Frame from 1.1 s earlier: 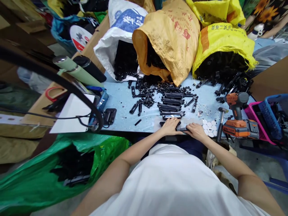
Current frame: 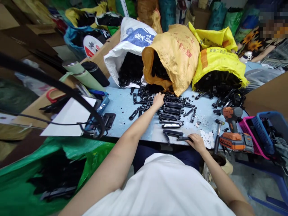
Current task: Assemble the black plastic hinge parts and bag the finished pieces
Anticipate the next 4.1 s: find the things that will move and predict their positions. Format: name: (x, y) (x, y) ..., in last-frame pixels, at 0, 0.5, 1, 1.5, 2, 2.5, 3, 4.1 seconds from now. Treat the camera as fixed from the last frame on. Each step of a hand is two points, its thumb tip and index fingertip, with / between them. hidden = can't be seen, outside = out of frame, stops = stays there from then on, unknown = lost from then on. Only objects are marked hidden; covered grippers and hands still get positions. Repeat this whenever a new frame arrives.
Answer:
black plastic hinge arm: (186, 139) (188, 138) (188, 138) (188, 138) (185, 137) (188, 140) (188, 139) (190, 135)
left hand: (161, 99)/(165, 97) (164, 110)/(165, 109) (162, 129)/(165, 128) (165, 130)/(167, 129) (164, 131)/(166, 131) (165, 133)/(168, 130) (180, 141)/(178, 133) (178, 131)/(180, 130)
right hand: (186, 140)/(187, 138) (191, 104)/(190, 104) (189, 103)/(188, 101) (184, 132)/(182, 132) (183, 134)/(181, 135) (181, 139)/(179, 131) (184, 142)/(180, 134) (169, 142)/(170, 142)

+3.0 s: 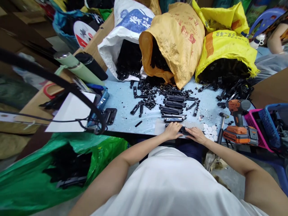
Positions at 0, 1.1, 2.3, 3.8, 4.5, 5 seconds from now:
orange and grey cordless drill: (238, 121) (238, 121) (238, 121) (238, 120) (230, 104) (179, 79)
black plastic hinge body: (179, 128) (176, 130) (178, 134) (169, 126) stops
left hand: (183, 135)/(181, 127) (181, 126)/(183, 124) (178, 130)/(171, 130) (183, 126)/(179, 112) (190, 108)/(183, 99) (190, 110)/(184, 98)
right hand: (187, 136)/(183, 128) (172, 137)/(173, 136) (190, 140)/(194, 137) (232, 114)/(236, 114) (217, 104)/(215, 98) (175, 89)/(177, 87)

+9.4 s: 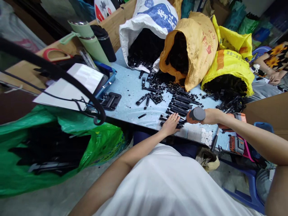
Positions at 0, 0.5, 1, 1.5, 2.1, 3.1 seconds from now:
orange and grey cordless drill: hidden (201, 122) (233, 130) (235, 132) stops
bunch of assembled black hinges: (179, 108) (179, 108) (179, 108) (179, 108) (179, 113) (73, 124)
left hand: (180, 130)/(179, 116) (179, 130)/(179, 116) (179, 129)/(179, 117) (166, 123)/(164, 119) (175, 124)/(174, 129) (54, 119)/(70, 117)

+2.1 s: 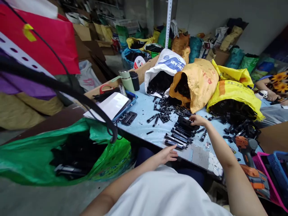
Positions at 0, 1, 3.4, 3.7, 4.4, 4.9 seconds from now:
bunch of assembled black hinges: (182, 132) (105, 129) hidden hidden hidden hidden
black plastic hinge body: hidden hidden hidden hidden (193, 118) (181, 131)
left hand: (177, 143)/(177, 148) (90, 127)/(99, 127) unknown
right hand: (190, 125)/(187, 119) (101, 118)/(107, 112) (193, 156)/(191, 155) (193, 153)/(190, 154) (193, 120)/(193, 117) (181, 135)/(182, 131)

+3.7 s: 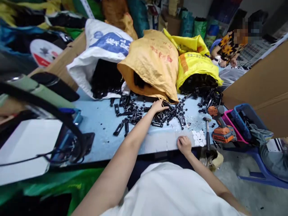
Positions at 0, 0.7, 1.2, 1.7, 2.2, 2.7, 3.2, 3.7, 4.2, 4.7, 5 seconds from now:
black plastic hinge body: hidden (168, 105) (161, 124) (168, 123) (167, 137) (168, 134) (167, 136) (163, 140) (160, 140) (156, 138) (156, 140)
short black plastic hinge lever: hidden hidden (129, 119) (152, 133) (154, 137) (158, 134) (158, 131) hidden hidden hidden hidden
black plastic hinge arm: hidden hidden hidden hidden hidden hidden hidden (201, 102) (189, 107) (171, 139) (170, 140)
left hand: (168, 107)/(164, 100) (131, 128)/(128, 123) (132, 116)/(130, 113) (152, 135)/(153, 130) (156, 136)/(157, 131) (160, 134)/(161, 128) (156, 133)/(158, 127) (159, 140)/(162, 136) (161, 140)/(163, 135) (164, 140)/(165, 134) (169, 145)/(165, 135)
right hand: (179, 140)/(177, 141) (168, 108)/(168, 105) (162, 128)/(161, 124) (166, 129)/(165, 121) (162, 137)/(158, 132) (164, 136)/(159, 127) (163, 132)/(160, 124) (197, 103)/(198, 103) (192, 106)/(191, 105) (174, 142)/(175, 139) (170, 142)/(172, 139)

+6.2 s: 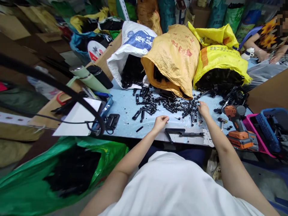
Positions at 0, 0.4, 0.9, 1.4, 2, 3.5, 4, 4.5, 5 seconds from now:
short black plastic hinge lever: (169, 137) (168, 136) (168, 136) (169, 136) (169, 131) (173, 136) (169, 131) (171, 135) hidden
left hand: (170, 118)/(170, 120) (166, 126)/(165, 128) (167, 127)/(167, 128) (164, 126)/(165, 128) (171, 131)/(169, 134) (169, 131)/(166, 132) (171, 132)/(168, 135) (170, 129)/(170, 131) (180, 130)/(177, 126)
right hand: (199, 106)/(198, 104) (195, 109)/(195, 108) (186, 128)/(184, 128) (179, 130)/(178, 128) (168, 128)/(165, 124) (182, 134)/(180, 128) (167, 129)/(165, 124) (176, 113)/(175, 117) (186, 135)/(192, 134)

